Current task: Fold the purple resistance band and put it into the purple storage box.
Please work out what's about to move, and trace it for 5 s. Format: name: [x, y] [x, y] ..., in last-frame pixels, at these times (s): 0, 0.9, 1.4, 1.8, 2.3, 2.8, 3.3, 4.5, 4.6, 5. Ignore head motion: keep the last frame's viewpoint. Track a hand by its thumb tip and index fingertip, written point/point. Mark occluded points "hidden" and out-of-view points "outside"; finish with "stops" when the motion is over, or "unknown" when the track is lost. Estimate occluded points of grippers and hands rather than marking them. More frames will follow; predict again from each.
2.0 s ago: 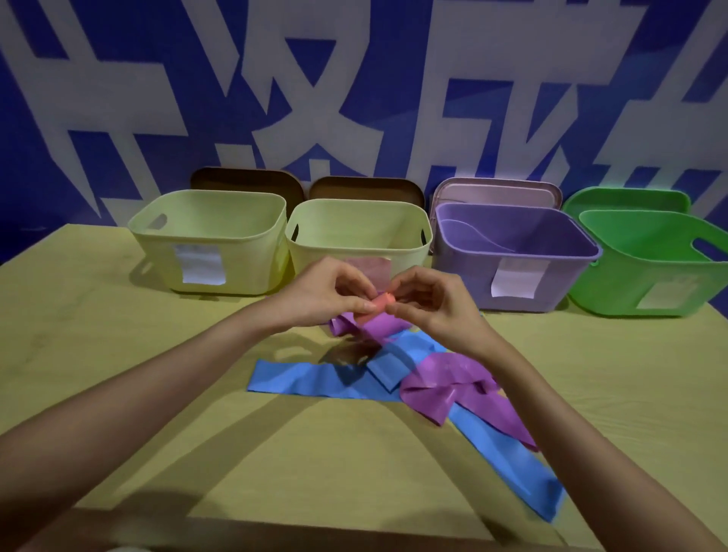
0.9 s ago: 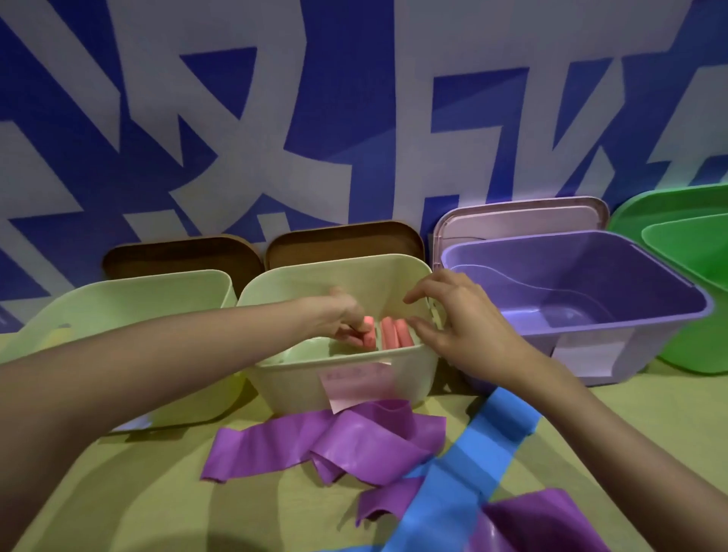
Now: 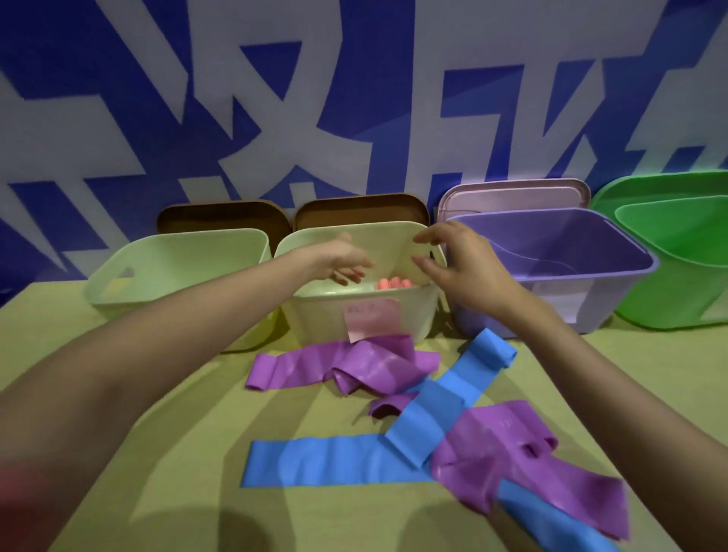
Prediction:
purple resistance band: [381, 365] [381, 365] [384, 367] [353, 364] [398, 331] [475, 390] [567, 437] [685, 447] [685, 449] [719, 488]
left hand: [373, 264]/[365, 265] [349, 387]/[354, 362] [365, 387]/[369, 347] [374, 377]/[371, 329] [387, 380]/[394, 331] [421, 496]/[431, 463] [474, 538]/[506, 540] outside outside outside
right hand: [413, 255]/[414, 239] [452, 447]/[445, 403] [443, 442]/[442, 392] [448, 372]/[451, 333] [470, 392]/[424, 401] [578, 356]/[569, 327] [709, 359]/[716, 341] [668, 339]/[679, 340] [657, 337]/[665, 336] [665, 361]/[672, 346]

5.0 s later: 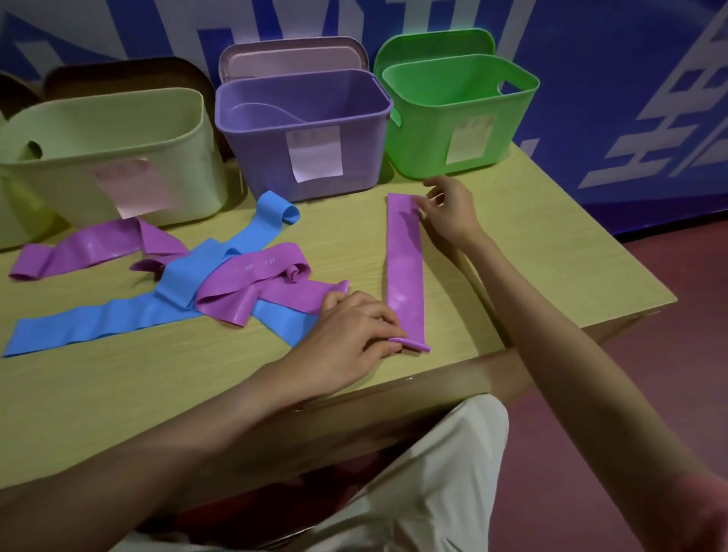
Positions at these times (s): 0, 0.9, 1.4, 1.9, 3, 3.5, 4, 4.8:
purple resistance band: [405, 269] [400, 275] [401, 278] [399, 281] [397, 272] [397, 268] [397, 273] [335, 298]
left hand: [404, 341]/[407, 336] [395, 345]/[389, 337] [372, 365]/[385, 354] [385, 381]/[383, 346] [395, 346]/[383, 324] [390, 334]/[381, 328] [392, 322]/[391, 319] [307, 261]/[318, 269]
right hand: [414, 198]/[424, 188] [421, 347]/[419, 341] [425, 355]/[420, 349] [435, 393]/[420, 350] [412, 355]/[407, 313] [412, 351]/[407, 306] [405, 341]/[404, 306] [342, 276]/[344, 271]

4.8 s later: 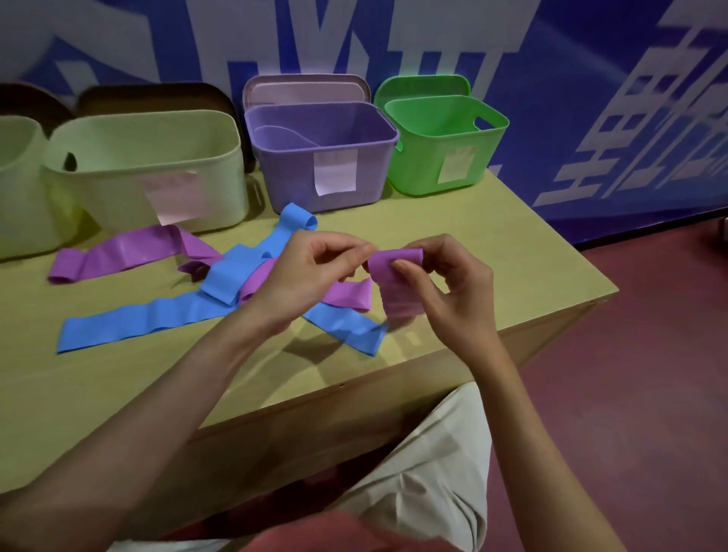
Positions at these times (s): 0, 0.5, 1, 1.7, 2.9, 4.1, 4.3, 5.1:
purple resistance band: [396, 279] [308, 268] [244, 315] [229, 327] [227, 324] [225, 326] [235, 329] [243, 333]
left hand: [374, 251]/[384, 257] [276, 190]/[280, 227] [205, 250]/[208, 294] [190, 272]/[199, 318] [175, 255]/[199, 312] [189, 267]/[187, 321] [209, 269]/[208, 317] [217, 271]/[193, 324]
right hand: [399, 262]/[403, 258] [312, 214]/[316, 213] [243, 267]/[237, 255] [226, 291]/[224, 271] [238, 292]/[225, 273] [220, 294]/[211, 266] [229, 296]/[225, 287] [234, 297]/[233, 285]

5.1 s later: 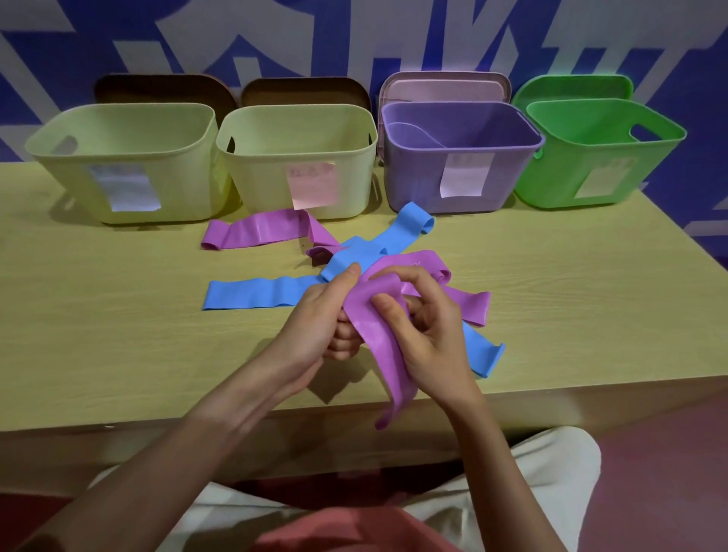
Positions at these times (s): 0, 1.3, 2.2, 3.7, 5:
purple resistance band: [379, 330] [385, 323] [377, 307] [375, 306] [378, 292]
left hand: [360, 264]/[338, 313] [361, 271]/[362, 321] [357, 260]/[360, 311] [352, 261]/[339, 306] [351, 244]/[354, 296]
right hand: [376, 293]/[376, 281] [377, 296]/[380, 293] [380, 283]/[376, 278] [380, 282]/[376, 255] [375, 278]/[376, 261]

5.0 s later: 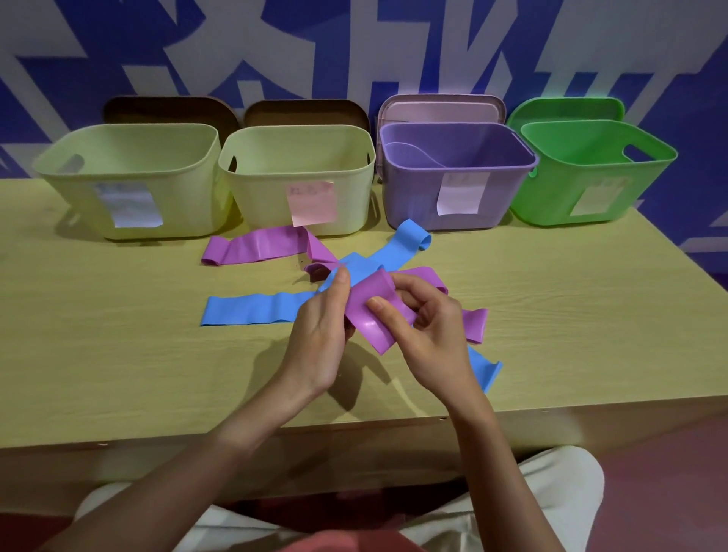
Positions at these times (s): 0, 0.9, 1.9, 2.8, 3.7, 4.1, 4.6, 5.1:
purple resistance band: [373, 310] [385, 298] [407, 311] [412, 308] [466, 163] [479, 143] [478, 183] [479, 185]
left hand: [346, 263]/[349, 313] [370, 279]/[358, 321] [408, 311]/[383, 335] [408, 318]/[403, 293] [461, 174]/[453, 160] [480, 143]/[468, 141] [470, 182]/[476, 178] [468, 184]/[474, 182]
right hand: [370, 296]/[371, 280] [394, 296]/[427, 294] [427, 303]/[419, 304] [429, 306]/[430, 302] [507, 179]/[500, 174] [515, 171]/[517, 162] [520, 161]/[514, 168] [520, 161]/[514, 167]

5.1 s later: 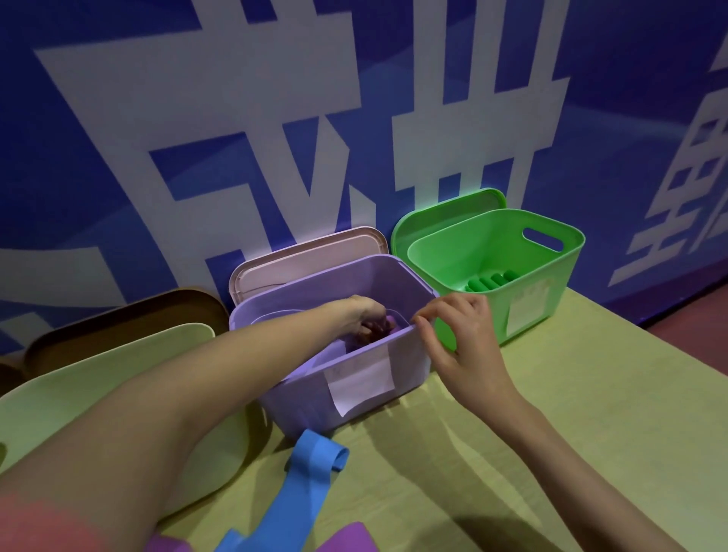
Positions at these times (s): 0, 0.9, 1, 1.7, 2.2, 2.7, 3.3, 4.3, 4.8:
purple resistance band: [348, 539] [348, 539] [348, 539] [329, 523] [334, 517] [358, 530] outside outside outside
left hand: [376, 326]/[380, 326] [334, 301]/[335, 297] [329, 352]/[332, 343] outside outside outside outside outside outside
right hand: [418, 317]/[414, 322] [401, 422]/[398, 379] [396, 491]/[387, 435] outside/[326, 498] outside outside outside outside outside/[446, 539]

